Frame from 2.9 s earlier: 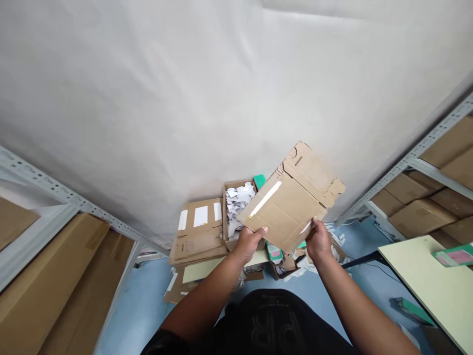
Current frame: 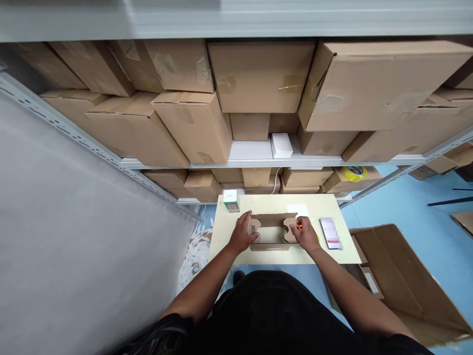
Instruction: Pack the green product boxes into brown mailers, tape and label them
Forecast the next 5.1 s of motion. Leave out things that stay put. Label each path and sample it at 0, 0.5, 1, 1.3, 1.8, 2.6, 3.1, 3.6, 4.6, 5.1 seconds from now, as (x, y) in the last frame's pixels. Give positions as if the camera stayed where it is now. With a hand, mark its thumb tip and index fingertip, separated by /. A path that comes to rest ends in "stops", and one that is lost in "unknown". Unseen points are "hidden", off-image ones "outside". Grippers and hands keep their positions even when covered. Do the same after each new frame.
brown cardboard mailer: (272, 232) (274, 233) (274, 233) (276, 232) (276, 232) (272, 240) (271, 242) (273, 244) (278, 243) (278, 242)
orange and blue tape dispenser: (301, 227) (301, 227) (301, 227) (302, 235) (304, 234) (283, 224) (279, 224) (275, 228) (279, 233) (279, 231)
left hand: (257, 234)/(252, 211) (256, 230)/(256, 225) (257, 229)/(256, 227) (257, 228)/(262, 224) (258, 228)/(262, 224) (260, 232)/(262, 233) (260, 223)/(263, 225) (251, 228)/(253, 232) (251, 235)/(250, 232) (264, 256)/(264, 221)
right hand: (292, 225)/(295, 221) (298, 242)/(296, 229) (292, 228)/(296, 224) (308, 230)/(304, 228) (300, 241)/(303, 242) (282, 224)/(292, 230) (276, 224)/(290, 229) (269, 226)/(283, 233) stops

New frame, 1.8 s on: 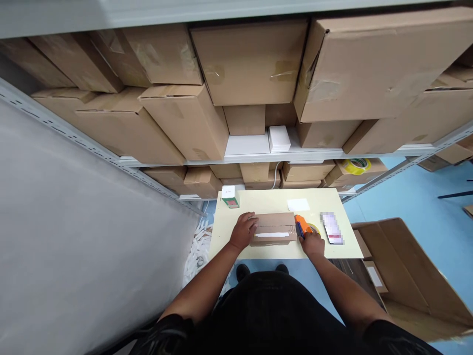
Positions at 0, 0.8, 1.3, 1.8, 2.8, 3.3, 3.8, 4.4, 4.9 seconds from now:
brown cardboard mailer: (273, 228) (269, 235) (267, 238) (270, 239) (276, 238) (276, 238) (275, 230) stops
orange and blue tape dispenser: (305, 229) (279, 221) (275, 221) (270, 226) (274, 229) (275, 228) (325, 225) (326, 229) (317, 235)
left hand: (255, 224)/(260, 220) (257, 227)/(260, 229) (257, 218)/(260, 220) (248, 224)/(250, 227) (249, 230)/(249, 227) (262, 251)/(261, 216) (259, 247)/(260, 215) stops
right hand: (299, 235)/(302, 237) (278, 220)/(289, 226) (272, 220)/(287, 224) (265, 222)/(280, 228) (266, 225)/(283, 231) (267, 224)/(283, 229) (319, 221)/(335, 229) (316, 224)/(332, 228) (303, 223)/(311, 229)

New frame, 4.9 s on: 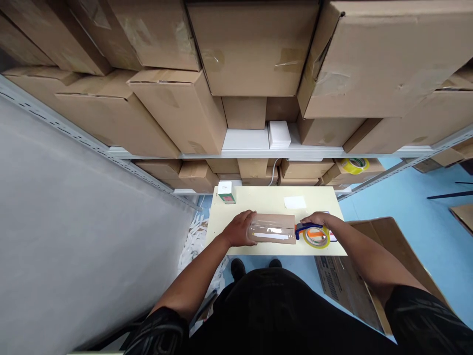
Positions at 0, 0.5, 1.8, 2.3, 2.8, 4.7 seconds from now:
brown cardboard mailer: (272, 228) (270, 228) (267, 227) (269, 229) (271, 225) (254, 240)
orange and blue tape dispenser: (313, 233) (304, 237) (307, 226) stops
left hand: (254, 245)/(257, 212) (255, 247)/(255, 212) (242, 226)/(246, 230) (243, 219)/(250, 223) (246, 228)/(247, 229) (234, 260)/(236, 255)
right hand: (300, 222)/(307, 227) (307, 235)/(310, 243) (293, 223)/(287, 228) unknown

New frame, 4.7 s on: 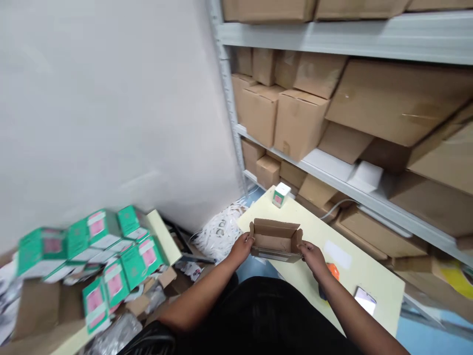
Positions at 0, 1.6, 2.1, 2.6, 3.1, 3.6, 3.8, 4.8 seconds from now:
brown cardboard mailer: (276, 240) (90, 285) (73, 294) (60, 312) (40, 318) (71, 295) (148, 268) (277, 228)
small wad of white packing paper: hidden hidden hidden outside (93, 296) (117, 281) (174, 261) (278, 235)
left hand: (253, 238)/(255, 237) (29, 340)/(36, 325) (33, 335)/(39, 328) outside outside (35, 304)/(58, 284) (122, 266)/(134, 252) (259, 217)/(264, 215)
right hand: (298, 246)/(295, 245) (117, 254)/(123, 253) (105, 264)/(115, 259) (96, 282)/(110, 273) (79, 288)/(99, 277) (131, 274)/(147, 264) (190, 257)/(197, 250) (299, 247)/(299, 245)

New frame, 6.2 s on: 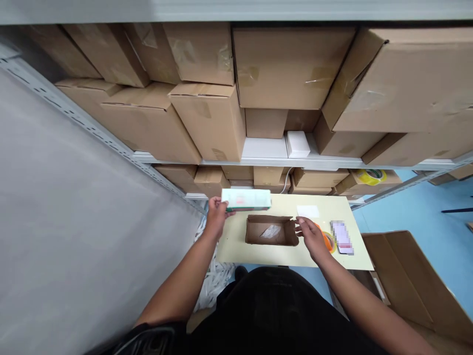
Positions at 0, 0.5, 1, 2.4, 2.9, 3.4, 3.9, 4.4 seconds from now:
brown cardboard mailer: (272, 231) (271, 230) (270, 230) (270, 231) (236, 291) outside outside outside
green product box: (247, 199) (271, 233) (269, 233) (270, 233) (238, 276) outside outside outside
left hand: (227, 201)/(222, 200) (253, 232)/(251, 234) (254, 234)/(250, 236) (249, 243)/(249, 242) (226, 354)/(225, 341) outside unknown
right hand: (299, 221)/(294, 221) (290, 229)/(293, 236) (288, 229)/(290, 233) (292, 234)/(291, 235) (257, 265)/(260, 265) unknown

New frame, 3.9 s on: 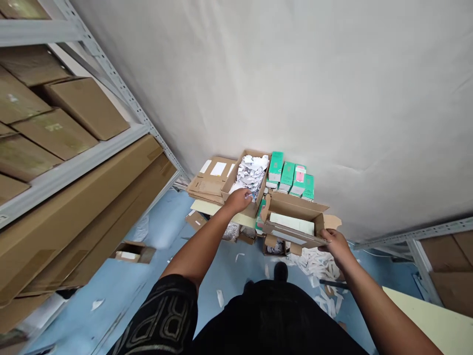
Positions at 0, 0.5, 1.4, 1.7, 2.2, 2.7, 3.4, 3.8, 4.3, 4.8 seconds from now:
brown cardboard mailer: (294, 221) (293, 204) (286, 204) (285, 204) (286, 205) (290, 202) (381, 285) outside outside outside
green product box: (292, 225) (293, 209) (286, 207) (285, 208) (291, 209) (294, 206) (385, 295) outside outside outside
large wad of white packing paper: hidden hidden (251, 169) (257, 168) (278, 196) (280, 197) (366, 267) outside outside outside
left hand: (251, 198)/(251, 194) (259, 186)/(257, 180) (244, 176)/(244, 171) (247, 172)/(251, 169) (269, 193)/(276, 185) (268, 194)/(268, 189) (349, 245)/(347, 240) (448, 333)/(441, 326) outside outside
right hand: (316, 230)/(316, 234) (317, 210)/(318, 215) (307, 209)/(308, 213) (307, 211)/(307, 215) (308, 211)/(308, 216) (313, 217)/(312, 222) (415, 326)/(409, 327) outside outside outside

